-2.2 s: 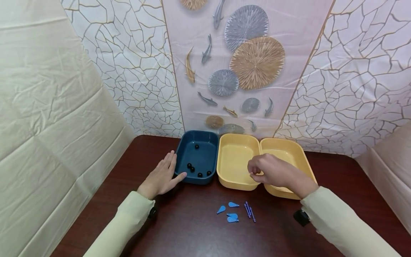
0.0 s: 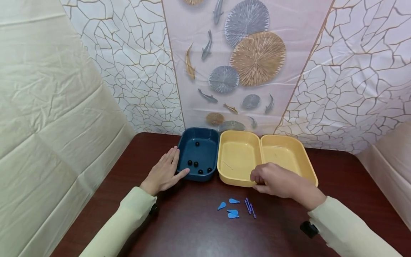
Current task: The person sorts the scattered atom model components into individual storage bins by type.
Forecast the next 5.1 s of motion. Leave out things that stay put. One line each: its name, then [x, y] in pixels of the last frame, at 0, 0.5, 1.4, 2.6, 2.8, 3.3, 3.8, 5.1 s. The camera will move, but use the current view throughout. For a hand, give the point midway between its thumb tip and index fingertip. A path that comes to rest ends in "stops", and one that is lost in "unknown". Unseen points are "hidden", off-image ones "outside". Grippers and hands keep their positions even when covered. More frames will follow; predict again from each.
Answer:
purple stick: [253, 211] [253, 211] [253, 211] [256, 192] [256, 183] [246, 164] [237, 161] [235, 166]
right hand: [257, 185] [261, 207] [258, 215] [266, 192] [265, 183] [256, 165] [246, 161] [255, 180]

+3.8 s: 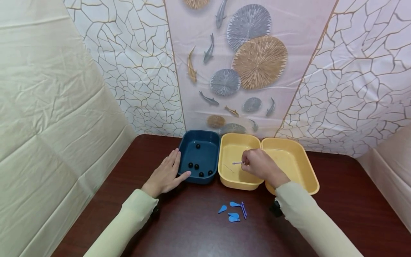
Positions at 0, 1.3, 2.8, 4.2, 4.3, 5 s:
purple stick: [245, 208] [245, 208] [243, 205] [252, 193] [254, 191] [248, 171]
right hand: [247, 164] [256, 183] [249, 210] [258, 195] [259, 192] [255, 175]

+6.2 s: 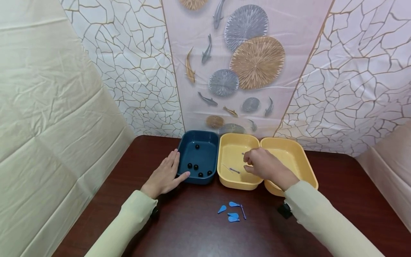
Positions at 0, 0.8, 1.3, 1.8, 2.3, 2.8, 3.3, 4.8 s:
purple stick: [243, 212] [243, 212] [243, 212] [243, 209] [248, 201] [251, 184] [249, 169] [252, 179]
right hand: [249, 165] [253, 199] [249, 214] [251, 214] [256, 206] [259, 188] [259, 173] [252, 178]

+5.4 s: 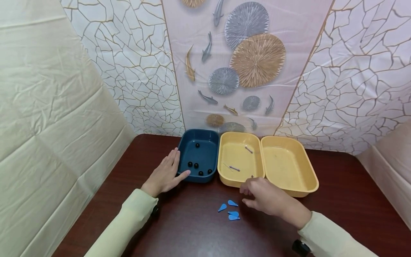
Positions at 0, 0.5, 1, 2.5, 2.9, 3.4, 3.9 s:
blue teardrop piece: [232, 203] [232, 203] [231, 204] [251, 195] [261, 186] [274, 173] [282, 162]
right hand: [245, 197] [240, 205] [239, 204] [260, 197] [270, 188] [282, 176] [290, 165]

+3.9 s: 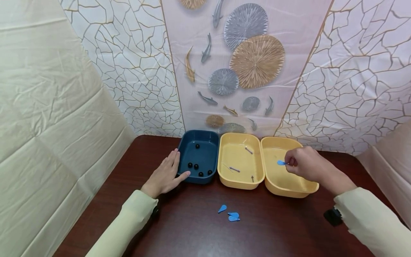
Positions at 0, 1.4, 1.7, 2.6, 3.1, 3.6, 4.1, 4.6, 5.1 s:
blue teardrop piece: [282, 163] [278, 173] stops
blue teardrop piece: [233, 218] [233, 218] [233, 218] [233, 218] [233, 218] [232, 221] [233, 216] [244, 200] [265, 179]
right hand: [289, 166] [284, 165] [277, 172] [251, 205] [243, 218] [241, 221] [243, 218] [254, 202] [274, 183]

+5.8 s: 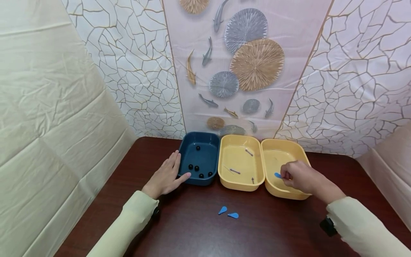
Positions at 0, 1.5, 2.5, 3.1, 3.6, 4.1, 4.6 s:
blue teardrop piece: [234, 216] [234, 216] [234, 216] [232, 214] [238, 209] [257, 192] [283, 178]
right hand: [286, 180] [263, 183] [240, 212] [240, 215] [245, 209] [264, 192] [285, 179]

